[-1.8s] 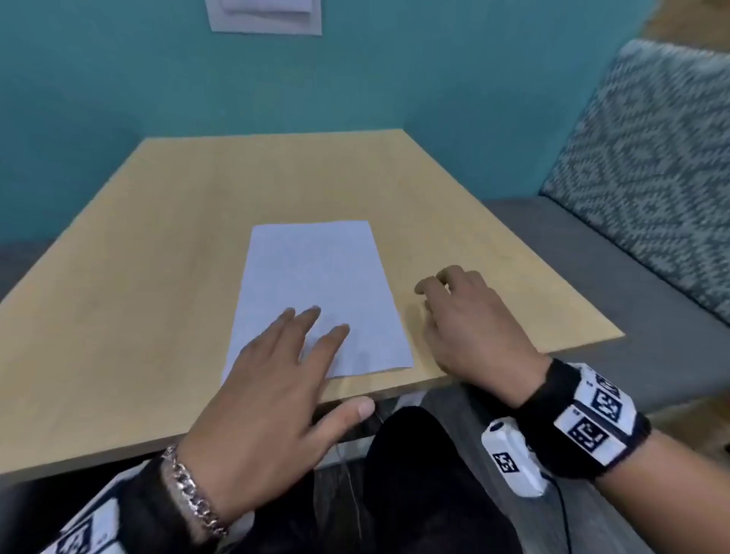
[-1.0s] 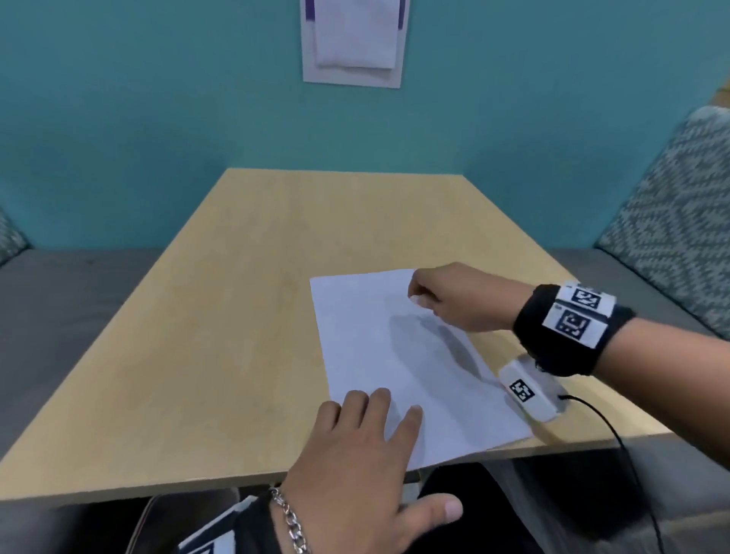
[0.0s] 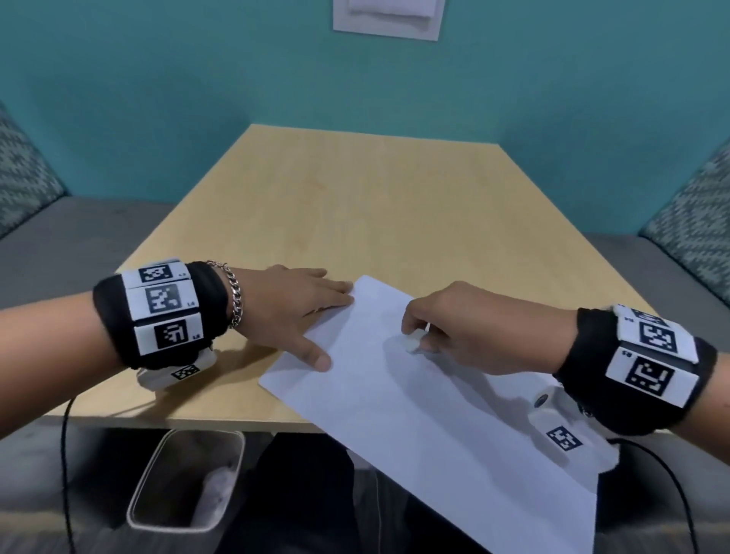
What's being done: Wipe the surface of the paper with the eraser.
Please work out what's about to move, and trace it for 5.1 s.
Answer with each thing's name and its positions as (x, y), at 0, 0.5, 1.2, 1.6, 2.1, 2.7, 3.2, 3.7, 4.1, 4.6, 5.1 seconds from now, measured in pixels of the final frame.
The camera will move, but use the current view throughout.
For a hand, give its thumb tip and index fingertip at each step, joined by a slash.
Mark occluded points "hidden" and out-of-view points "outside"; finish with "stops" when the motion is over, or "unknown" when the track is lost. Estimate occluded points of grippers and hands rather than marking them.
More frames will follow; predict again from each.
white sheet of paper: (456, 417) (449, 413) (448, 411) (449, 415) (447, 416) (448, 415) (449, 416) (442, 380) (440, 381) (439, 381) (447, 400)
small white eraser: (416, 339) (377, 311) (364, 309) (361, 306) (357, 323) (358, 320) (353, 332) (366, 318) (360, 320) (356, 338) (411, 329)
left hand: (330, 365)/(350, 293) (324, 374)/(351, 289) (322, 374)/(353, 288) (324, 375)/(352, 289) (323, 373)/(352, 290) (322, 373)/(352, 290) (321, 375)/(352, 293) (316, 389)/(347, 295) (316, 393)/(349, 296) (315, 396)/(351, 299) (295, 359)/(347, 292)
right hand: (426, 332)/(405, 328) (379, 308)/(381, 306) (365, 311)/(365, 305) (368, 310)/(365, 303) (367, 324)/(362, 319) (368, 320)/(362, 314) (363, 331)/(359, 327) (370, 321)/(367, 311) (371, 324)/(368, 317) (367, 337)/(362, 332) (415, 335)/(420, 330)

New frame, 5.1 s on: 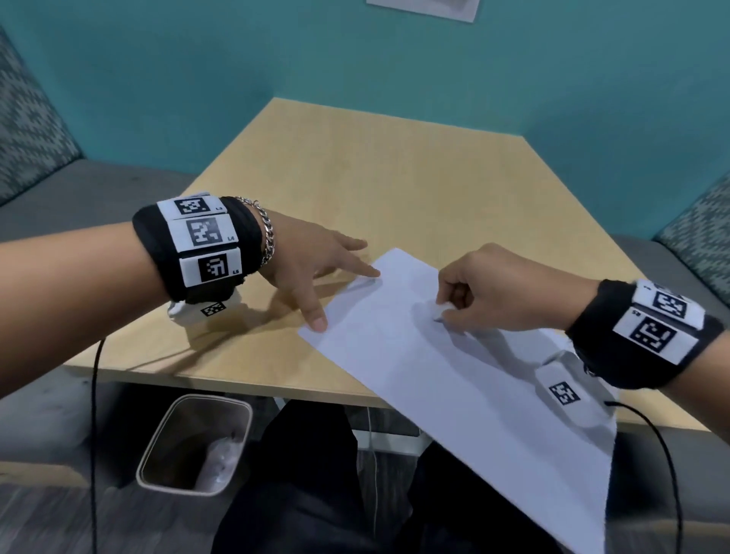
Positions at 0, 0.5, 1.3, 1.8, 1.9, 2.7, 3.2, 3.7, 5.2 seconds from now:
white sheet of paper: (470, 383) (470, 398) (461, 407) (461, 408) (462, 408) stops
small white eraser: (440, 311) (429, 311) (388, 300) (383, 313) (387, 307) (406, 295) (398, 304) (402, 309) (415, 308)
left hand: (323, 331)/(375, 270) (347, 334)/(379, 279) (347, 336)/(376, 275) (349, 336)/(382, 277) (349, 336)/(379, 276) (357, 352)/(392, 275) stops
right hand: (443, 317)/(449, 312) (426, 317)/(426, 306) (395, 303)/(393, 300) (395, 314)/(391, 312) (397, 307)/(397, 307) (412, 299)/(412, 296) (405, 305)/(405, 303) (412, 310)/(414, 310) (422, 313)/(431, 312)

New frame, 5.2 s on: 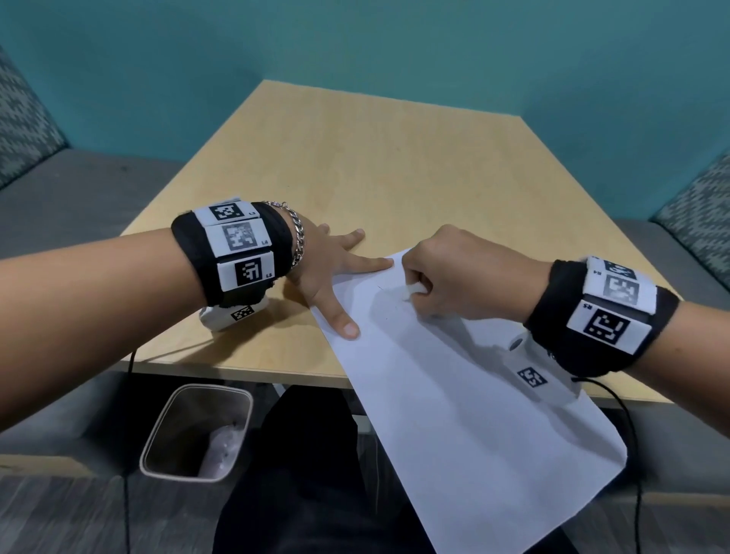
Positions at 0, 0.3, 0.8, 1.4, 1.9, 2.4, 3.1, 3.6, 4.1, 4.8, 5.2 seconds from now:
white sheet of paper: (465, 386) (465, 386) (464, 390) (463, 386) (433, 378) (434, 382) (435, 378) (437, 380) (458, 382) stops
small white eraser: (413, 291) (412, 298) (396, 298) (406, 283) (451, 288) (429, 276) (430, 274) (435, 278) (420, 294) (414, 295) (416, 279)
left hand: (354, 338)/(387, 259) (356, 338)/(389, 258) (356, 339)/(390, 262) (355, 338)/(387, 259) (354, 335)/(410, 255) (352, 337)/(408, 254) (376, 333)/(420, 248) (382, 336)/(421, 249) (363, 340)/(417, 254) (362, 344)/(423, 272) (365, 346)/(423, 271)
right hand: (420, 296)/(429, 295) (422, 303)/(431, 302) (407, 300)/(417, 297) (416, 287)/(421, 285) (457, 294)/(451, 283) (433, 281)/(430, 269) (434, 279)/(433, 270) (440, 280)/(439, 276) (424, 297)/(429, 293) (422, 296)/(431, 294) (421, 279)/(434, 282)

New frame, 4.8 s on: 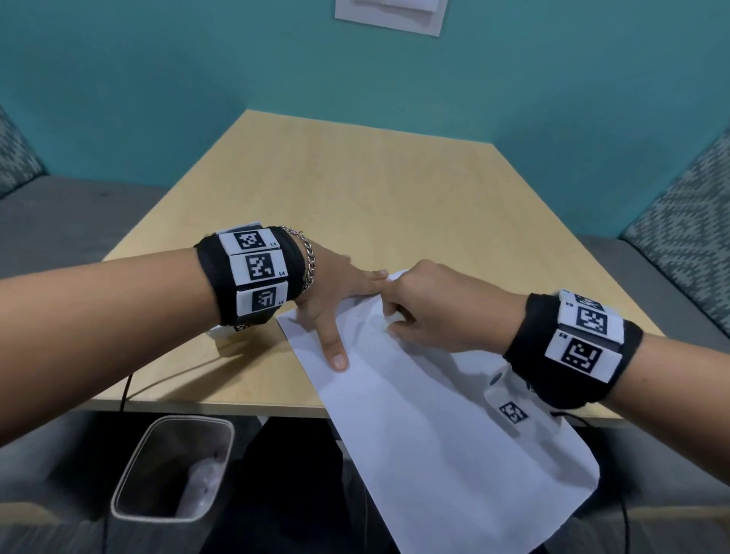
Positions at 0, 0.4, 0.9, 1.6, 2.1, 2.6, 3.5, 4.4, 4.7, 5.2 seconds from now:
small white eraser: (392, 321) (394, 305) (383, 327) (378, 308) (372, 331) (413, 319) (394, 328) (404, 311) (403, 307) (422, 295)
left hand: (341, 372)/(402, 297) (345, 374)/(401, 296) (344, 375)/(401, 304) (348, 370)/(391, 284) (345, 371)/(392, 288) (343, 376)/(385, 282) (335, 381)/(389, 289) (335, 379)/(387, 286) stops
right hand: (400, 321)/(409, 319) (399, 305)/(411, 307) (386, 330)/(387, 322) (380, 313)/(389, 310) (380, 331)/(382, 328) (415, 320)/(420, 317) (405, 325)/(415, 331) (413, 309)/(424, 312) (410, 307)/(422, 311) (425, 299)/(426, 295)

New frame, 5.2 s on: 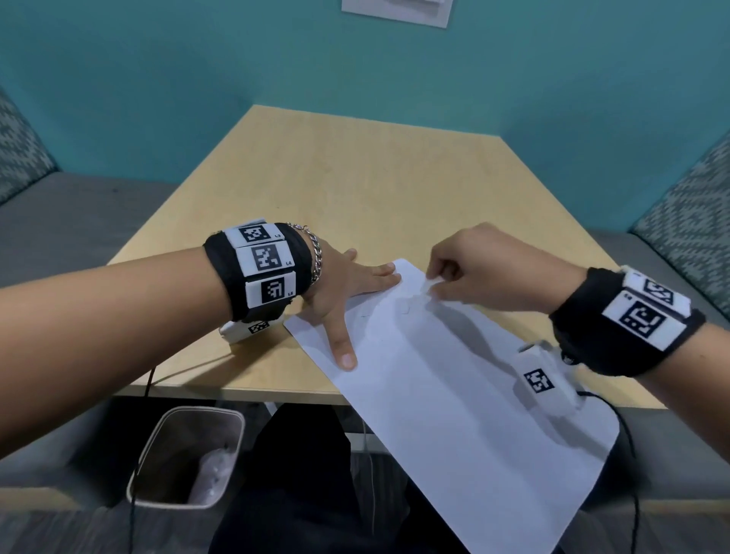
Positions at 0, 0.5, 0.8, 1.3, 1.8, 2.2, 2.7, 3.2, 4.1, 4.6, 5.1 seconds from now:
white sheet of paper: (454, 394) (432, 399) (428, 403) (434, 403) (436, 402) (434, 403) (433, 403) (454, 398) stops
small white eraser: (431, 286) (476, 326) (461, 321) (386, 309) (388, 299) (385, 301) (394, 300) (403, 306) (401, 325) (394, 307) (388, 315)
left hand: (346, 367)/(393, 275) (338, 336)/(378, 271) (357, 347)/(357, 301) (349, 372)/(362, 287) (349, 375)/(365, 285) (351, 375)/(365, 285) (353, 375)/(364, 285) (368, 371)/(377, 276) stops
right hand: (434, 290)/(435, 285) (477, 328)/(487, 329) (463, 324)/(469, 321) (392, 309)/(391, 306) (397, 301)/(393, 301) (395, 300)/(392, 304) (403, 302)/(399, 302) (410, 308)/(409, 304) (410, 326)/(421, 327) (401, 308)/(412, 307) (398, 318)/(404, 313)

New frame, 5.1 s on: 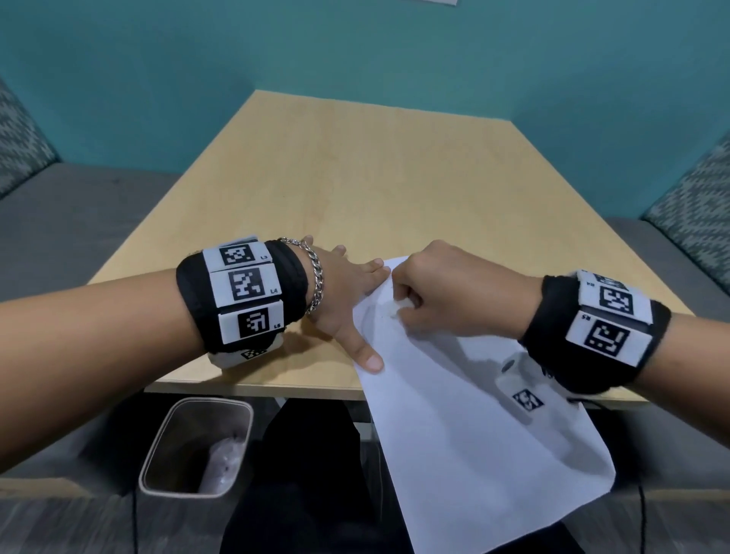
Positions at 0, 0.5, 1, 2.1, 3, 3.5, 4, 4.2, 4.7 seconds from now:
white sheet of paper: (470, 388) (459, 388) (431, 391) (432, 387) (433, 390) (432, 390) (434, 391) (433, 391) (418, 392)
small white eraser: (401, 307) (456, 273) (466, 316) (426, 312) (429, 301) (414, 314) (414, 305) (432, 300) (453, 305)
left hand: (380, 371)/(388, 269) (372, 365)/(388, 266) (391, 353)/(406, 270) (389, 361)/(413, 266) (388, 361)/(412, 266) (387, 361)/(409, 265) (388, 361)/(408, 262) (388, 360)/(404, 261) (399, 363)/(407, 265)
right hand: (411, 310)/(418, 306) (458, 275)/(455, 271) (468, 319)/(467, 311) (440, 313)/(437, 312) (444, 302)/(444, 305) (428, 316)/(427, 316) (424, 307)/(427, 308) (437, 305)/(443, 304) (465, 305)/(473, 310)

